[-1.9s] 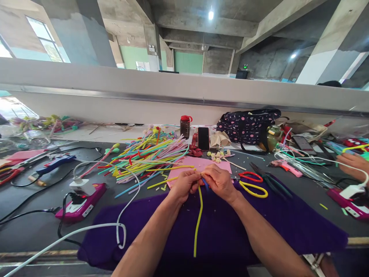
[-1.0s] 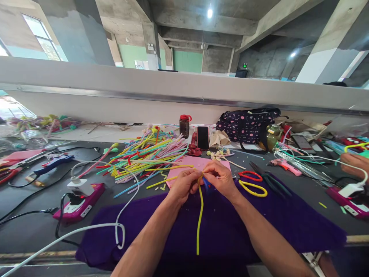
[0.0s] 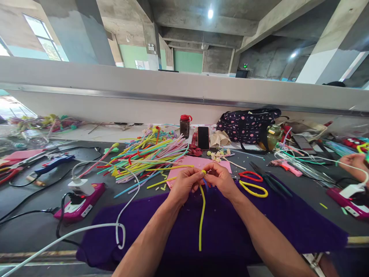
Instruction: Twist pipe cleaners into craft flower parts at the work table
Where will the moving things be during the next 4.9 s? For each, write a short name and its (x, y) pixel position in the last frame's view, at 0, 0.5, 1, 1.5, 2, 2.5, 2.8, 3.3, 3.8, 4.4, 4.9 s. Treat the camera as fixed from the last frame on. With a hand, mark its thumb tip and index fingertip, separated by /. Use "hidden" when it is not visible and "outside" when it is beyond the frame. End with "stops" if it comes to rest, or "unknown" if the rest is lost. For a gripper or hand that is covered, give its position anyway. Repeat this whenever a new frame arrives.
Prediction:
yellow pipe cleaner with coiled tip: (204, 208) (208, 209) (208, 209) (207, 209) (207, 211) (202, 209) (201, 209) (202, 207) (206, 206) (221, 205) (223, 209)
right hand: (204, 176)/(203, 173) (207, 173)/(204, 173) (207, 173)/(205, 173) (208, 175)/(206, 176) (208, 175)/(206, 176) (207, 175)/(203, 171) (206, 175)/(202, 171) (205, 172)/(201, 170) (207, 170)/(207, 173) (205, 175)/(208, 182) (208, 170)/(206, 178)

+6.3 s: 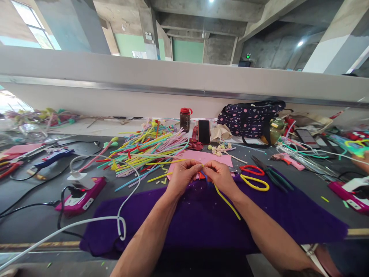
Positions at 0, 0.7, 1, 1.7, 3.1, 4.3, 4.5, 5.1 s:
yellow pipe cleaner with coiled tip: (221, 195) (217, 197) (214, 197) (217, 197) (202, 199) (187, 205) (188, 203) (190, 204)
left hand: (202, 165)/(202, 169) (203, 165)/(205, 168) (201, 162)/(200, 170) (199, 162)/(204, 165) (200, 164)/(198, 169) (205, 171)/(202, 175) stops
right hand: (204, 169)/(205, 174) (205, 167)/(203, 172) (201, 170)/(200, 177) (199, 171)/(200, 179) (205, 170)/(202, 173) (207, 169)/(203, 167) (210, 164)/(204, 164) (207, 166)/(207, 170)

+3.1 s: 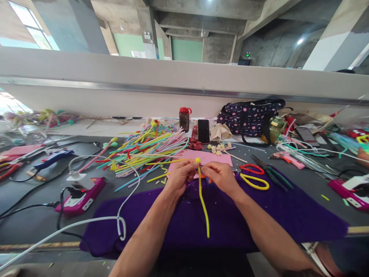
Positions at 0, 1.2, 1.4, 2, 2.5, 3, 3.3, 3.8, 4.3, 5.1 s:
yellow pipe cleaner with coiled tip: (202, 199) (186, 205) (187, 202) (189, 203) (193, 202) (192, 202) (188, 202) stops
left hand: (199, 164)/(197, 168) (204, 171)/(202, 175) (205, 169)/(202, 174) (206, 169)/(204, 176) (207, 171)/(205, 171) stops
right hand: (204, 170)/(201, 173) (206, 169)/(202, 167) (210, 163)/(204, 164) (207, 165)/(206, 170) stops

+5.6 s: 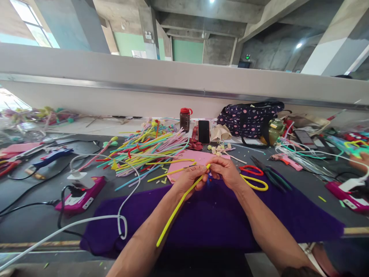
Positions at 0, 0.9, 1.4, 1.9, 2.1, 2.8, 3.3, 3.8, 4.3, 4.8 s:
yellow pipe cleaner with coiled tip: (182, 202) (199, 203) (197, 201) (193, 201) (189, 199) (191, 197) (190, 199) (212, 180) (206, 185) (206, 202)
left hand: (207, 168)/(208, 174) (208, 170)/(207, 174) (208, 169)/(205, 174) (210, 169)/(207, 174) (209, 169)/(205, 175) (206, 168)/(205, 171) (211, 171)/(209, 176) (217, 182)/(214, 187) (213, 174)/(214, 179) (210, 172)/(209, 178)
right hand: (211, 166)/(209, 166) (211, 165)/(206, 165) (209, 166)/(207, 165) (209, 166)/(208, 167) (209, 166)/(208, 168) (213, 159)/(209, 164) (211, 162)/(211, 168) (229, 150)/(228, 155) (224, 154)/(224, 159) (213, 160)/(209, 165)

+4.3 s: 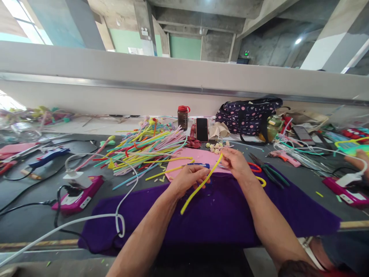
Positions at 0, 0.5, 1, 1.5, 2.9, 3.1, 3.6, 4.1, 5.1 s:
yellow pipe cleaner with coiled tip: (204, 182) (203, 199) (202, 199) (205, 201) (185, 187) (184, 182) (185, 180) (187, 180) (188, 196)
left hand: (210, 172)/(211, 176) (207, 170)/(206, 176) (208, 170)/(207, 173) (200, 163)/(198, 168) (183, 153)/(184, 159) (182, 152)/(185, 157) (180, 155)/(183, 159) (184, 156)/(185, 160) (197, 165)/(196, 172)
right hand: (221, 151)/(222, 156) (210, 158)/(206, 162) (206, 165)/(205, 167) (203, 166)/(206, 174) (210, 159)/(208, 162) (201, 170)/(202, 159) (201, 174)/(200, 161) (210, 172)/(211, 166) (207, 165)/(201, 160)

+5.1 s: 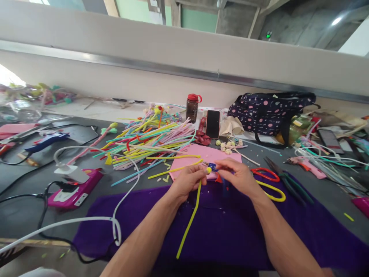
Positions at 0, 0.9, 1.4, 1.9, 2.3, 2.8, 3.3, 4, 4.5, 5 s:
blue glue gun with red trigger: (218, 169) (220, 179) (220, 179) (220, 179) (220, 179) (220, 179) (220, 179) (220, 179) hidden hidden
left hand: (209, 171)/(206, 178) (210, 172)/(209, 177) (211, 179)/(213, 181) (205, 168)/(204, 173) (206, 167)/(204, 173) (205, 166)/(206, 175) (206, 169)/(205, 175) (204, 168)/(204, 175) (206, 169)/(205, 172) (204, 167)/(202, 172)
right hand: (220, 171)/(213, 164) (208, 153)/(207, 155) (174, 165)/(171, 167) (193, 147)/(190, 146) (210, 161)/(206, 161) (210, 164)/(207, 166) (208, 165)/(205, 167) (208, 169)/(201, 165) stops

